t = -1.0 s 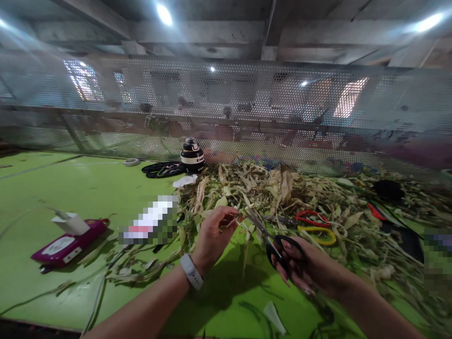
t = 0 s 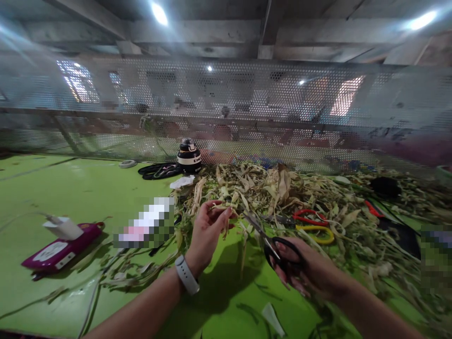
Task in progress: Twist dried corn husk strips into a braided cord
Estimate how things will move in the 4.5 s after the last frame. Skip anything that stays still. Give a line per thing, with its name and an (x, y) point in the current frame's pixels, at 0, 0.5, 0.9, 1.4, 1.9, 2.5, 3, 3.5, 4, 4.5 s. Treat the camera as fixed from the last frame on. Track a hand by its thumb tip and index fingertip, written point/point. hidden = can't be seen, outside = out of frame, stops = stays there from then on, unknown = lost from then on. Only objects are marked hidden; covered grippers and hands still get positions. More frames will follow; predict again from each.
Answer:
black-handled scissors: (270, 245) (270, 241) (273, 233) (269, 242) (271, 243) (274, 237) (283, 224) (269, 242) (269, 239) (270, 238)
thin twisted corn husk strip: (239, 218) (244, 224) (244, 224) (244, 225) (245, 226) (245, 225) (242, 221) stops
left hand: (231, 210)/(222, 204) (240, 221)/(230, 213) (238, 218)/(229, 213) (243, 221)/(234, 211) (246, 224)/(238, 212) (243, 222)/(239, 201) (236, 215)/(233, 206) (235, 215)/(232, 207) (239, 218)/(236, 208) (239, 219)/(235, 208)
right hand: (276, 244)/(273, 264) (277, 236)/(274, 260) (275, 233)/(276, 251) (262, 254)/(273, 254) (265, 253)/(275, 255) (266, 245)/(280, 249) (282, 231)/(280, 239) (271, 238)/(269, 261) (267, 239)/(270, 256) (266, 238)/(271, 253)

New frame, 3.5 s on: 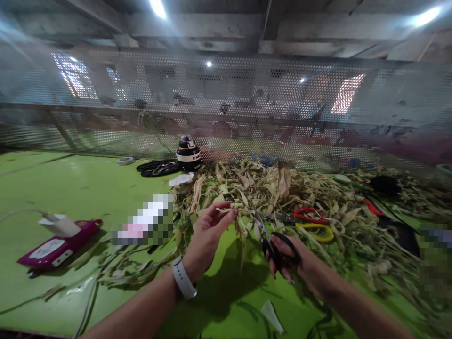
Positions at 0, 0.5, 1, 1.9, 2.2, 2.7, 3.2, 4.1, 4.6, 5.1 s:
black-handled scissors: (268, 241) (269, 237) (270, 236) (261, 263) (260, 263) (260, 264) (257, 271) (266, 241) (269, 239) (270, 237)
left hand: (234, 214)/(232, 205) (239, 217)/(235, 206) (239, 218)/(234, 206) (240, 221)/(232, 216) (246, 232)/(238, 225) (246, 231)/(238, 226) (245, 227)/(235, 217) (237, 218)/(230, 207) (242, 223)/(236, 212) (241, 223)/(235, 211)
right hand: (271, 237)/(268, 259) (267, 237)/(269, 254) (266, 236)/(271, 252) (261, 273)/(261, 282) (259, 276)/(263, 283) (258, 278)/(263, 283) (253, 292)/(268, 288) (270, 238)/(265, 261) (270, 239)/(267, 259) (267, 241)/(273, 254)

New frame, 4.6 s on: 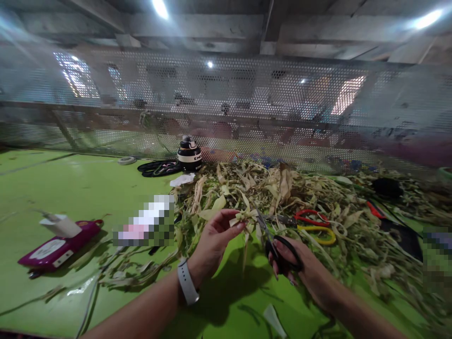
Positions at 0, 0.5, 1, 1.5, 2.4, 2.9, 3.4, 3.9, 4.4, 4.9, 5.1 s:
thin twisted corn husk strip: (246, 220) (246, 219) (245, 218) (244, 219) (248, 230) (245, 232) (254, 246) (256, 244) (255, 245) (255, 244) (255, 232)
left hand: (244, 226)/(238, 214) (244, 225)/(237, 213) (242, 223)/(238, 213) (239, 219)/(237, 213) (247, 240)/(254, 235) (246, 237)/(244, 219) (253, 242)/(244, 234) (256, 239)/(248, 240) (255, 235)/(245, 246) (256, 240)/(253, 248) (248, 230)/(248, 236)
right hand: (273, 242)/(270, 262) (269, 244)/(275, 257) (269, 246)/(275, 259) (271, 244)/(278, 248) (278, 246)/(281, 243) (280, 234)/(278, 237) (261, 265)/(262, 265) (261, 251)/(258, 258) (263, 251)/(259, 256) (266, 245)/(265, 252) (274, 232)/(270, 241)

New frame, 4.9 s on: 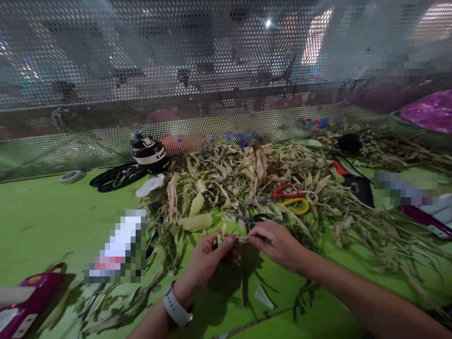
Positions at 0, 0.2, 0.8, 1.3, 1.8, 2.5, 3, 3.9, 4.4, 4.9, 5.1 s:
thin twisted corn husk strip: (237, 240) (236, 229) (234, 228) (246, 243) (252, 218) (214, 218) hidden hidden hidden hidden hidden
broad pale green corn husk: (197, 203) (197, 203) (197, 203) (197, 203) (197, 203) (197, 203) (197, 203) (215, 169) (217, 198) (244, 176) (241, 176)
rolled pale green corn husk: (196, 222) (196, 222) (196, 222) (196, 222) (196, 222) (196, 222) (196, 222) (218, 189) (221, 218) (226, 221) hidden
left hand: (238, 238)/(237, 243) (228, 231)/(230, 234) (228, 231)/(226, 220) (247, 253)/(240, 266) (240, 256)/(239, 266) (249, 278)/(252, 277) (251, 277)/(256, 277) (230, 234)/(233, 232) (226, 226)/(209, 202) (224, 225)/(219, 216) (229, 213)/(224, 195)
right hand: (248, 239)/(248, 242) (253, 225)/(252, 231) (254, 225)/(256, 234) (249, 234)/(257, 245) (258, 208)/(263, 220) (214, 207)/(220, 216) (191, 183)/(188, 193) (220, 172)/(215, 172) (223, 200)/(226, 199) (247, 173)/(247, 175) (246, 174)/(247, 176)

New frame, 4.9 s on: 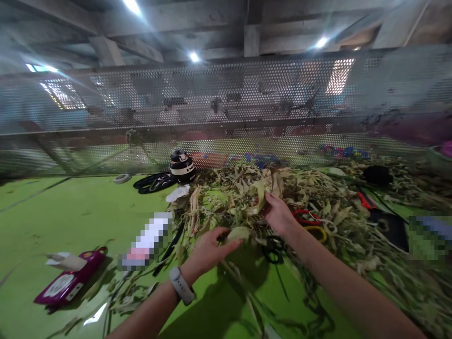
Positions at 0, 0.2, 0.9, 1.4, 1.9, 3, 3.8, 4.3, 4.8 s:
broad pale green corn husk: (259, 195) (256, 194) (241, 198) (258, 195) (239, 208) (245, 193) (256, 191) (260, 195) (262, 196)
left hand: (237, 237)/(233, 229) (243, 226)/(240, 209) (247, 217)/(252, 217) (251, 219)/(256, 219) (247, 212)/(252, 211) (244, 210)/(248, 210) (236, 213)/(241, 198) (252, 222)/(256, 216) (257, 227)/(258, 216)
right hand: (263, 192)/(262, 195) (262, 193)/(262, 195) (254, 196)/(250, 199) (261, 190)/(259, 190) (241, 218)/(237, 214) (255, 202)/(251, 196) (260, 192)/(262, 194) (264, 191)/(268, 193) (265, 192)/(270, 193)

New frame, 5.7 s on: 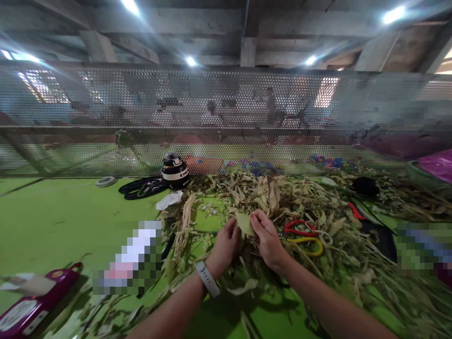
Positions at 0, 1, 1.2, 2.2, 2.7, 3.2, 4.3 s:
broad pale green corn husk: (244, 223) (248, 216) (249, 214) (237, 233) (244, 238) (242, 227) (244, 223)

